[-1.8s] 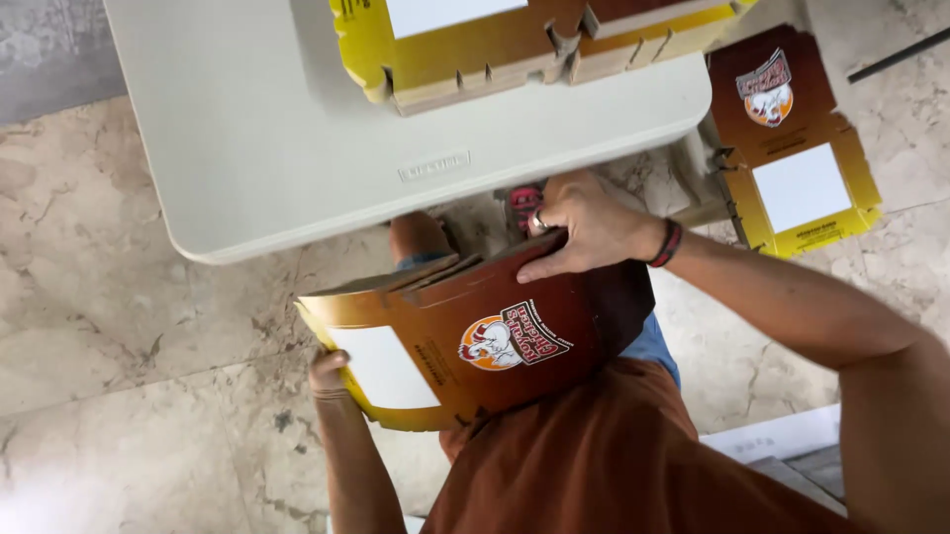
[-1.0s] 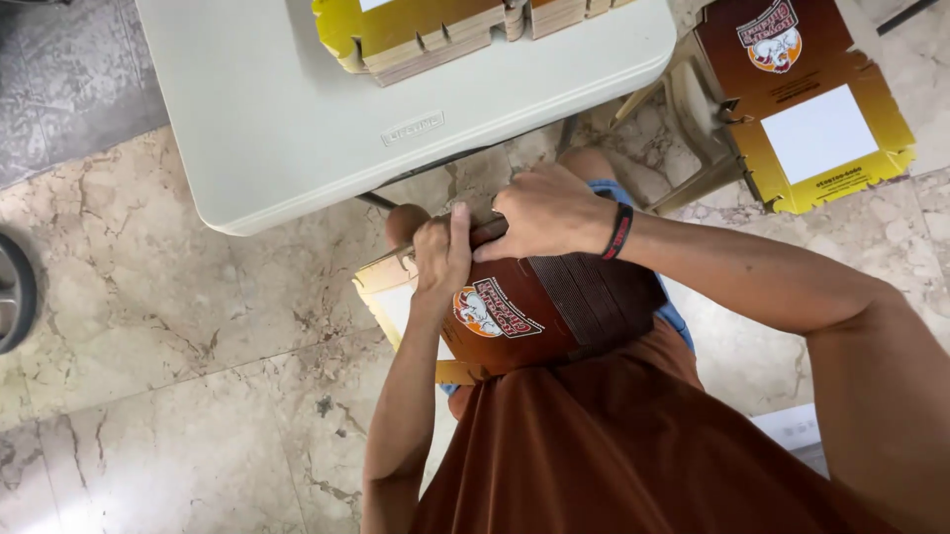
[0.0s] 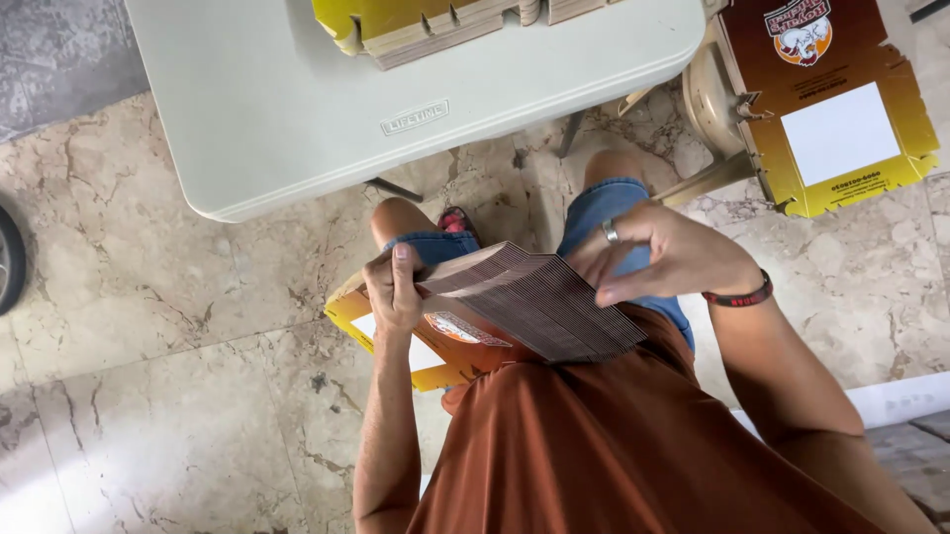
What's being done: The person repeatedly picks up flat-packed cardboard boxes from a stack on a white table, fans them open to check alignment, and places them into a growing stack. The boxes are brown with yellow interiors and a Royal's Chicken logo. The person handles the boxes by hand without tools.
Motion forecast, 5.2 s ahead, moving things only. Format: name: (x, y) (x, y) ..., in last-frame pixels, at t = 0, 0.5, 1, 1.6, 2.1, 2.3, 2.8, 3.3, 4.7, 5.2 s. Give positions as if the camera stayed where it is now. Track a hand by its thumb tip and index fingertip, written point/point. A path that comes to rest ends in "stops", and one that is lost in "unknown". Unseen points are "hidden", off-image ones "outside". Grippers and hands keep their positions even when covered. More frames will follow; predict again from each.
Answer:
right hand: (596, 286)/(570, 269) (584, 290)/(576, 281) (585, 286)/(573, 270) (581, 304)/(558, 254) (579, 296)/(560, 253) (575, 276)/(552, 229) (571, 303)/(550, 260) (572, 295)/(551, 254) (559, 299)/(536, 246) (561, 289)/(536, 244)

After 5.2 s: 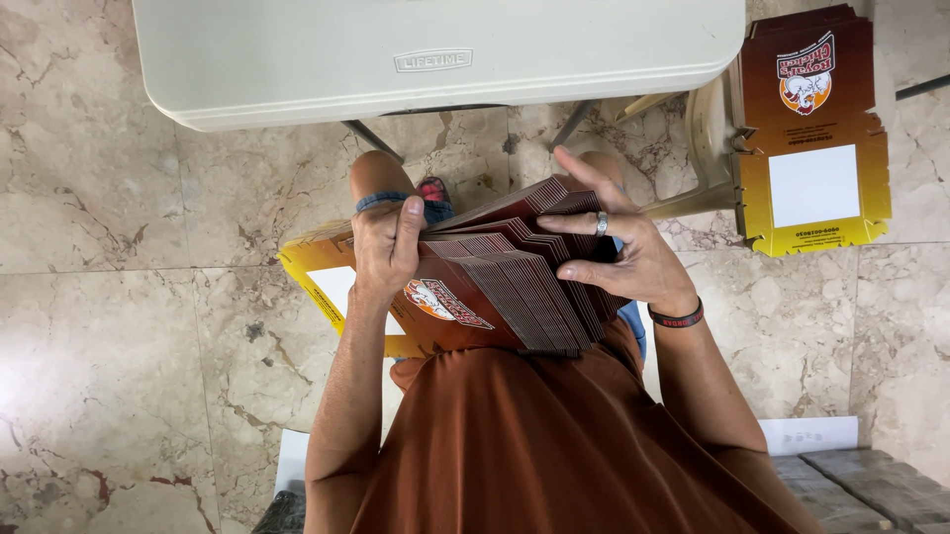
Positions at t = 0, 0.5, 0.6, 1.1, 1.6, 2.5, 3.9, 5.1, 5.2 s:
right hand: (555, 276)/(542, 225) (559, 252)/(532, 228) (554, 287)/(534, 229) (542, 284)/(535, 231) (544, 254)/(542, 200) (527, 289)/(520, 227) (516, 289)/(508, 240) (523, 270)/(502, 240) (512, 293)/(501, 239)

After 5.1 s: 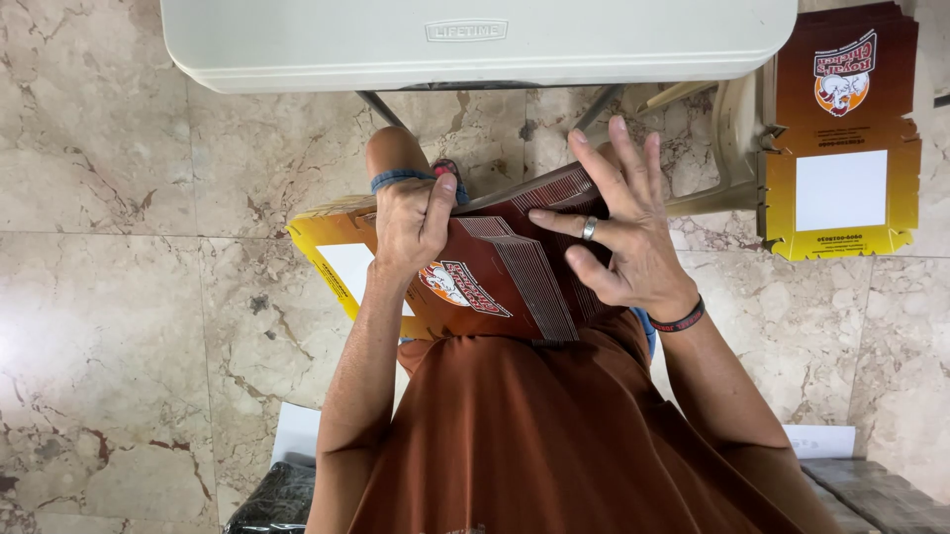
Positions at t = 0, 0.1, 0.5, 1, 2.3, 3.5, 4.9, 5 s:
right hand: (548, 256)/(529, 223) (536, 278)/(528, 222) (532, 281)/(531, 226) (533, 275)/(530, 225) (528, 282)/(525, 232) (534, 255)/(521, 245) (525, 275)/(525, 239) (525, 276)/(525, 240)

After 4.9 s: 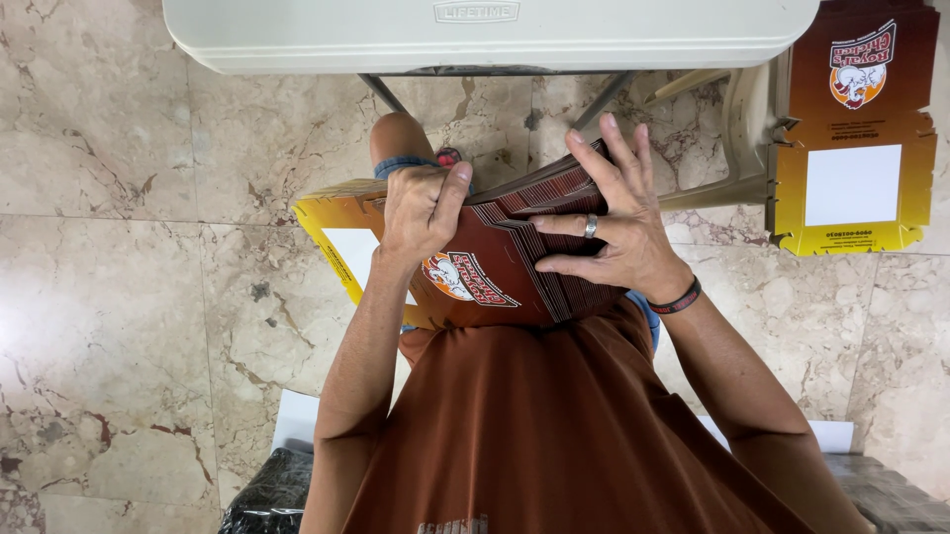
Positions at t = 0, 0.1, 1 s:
bundle of flat brown and yellow cardboard boxes: (466, 254) (466, 254) (495, 245)
left hand: (456, 167)/(443, 213) (456, 168)/(444, 214) (528, 134)/(503, 168)
right hand: (531, 266)/(532, 229) (532, 267)/(533, 230) (568, 217)/(582, 176)

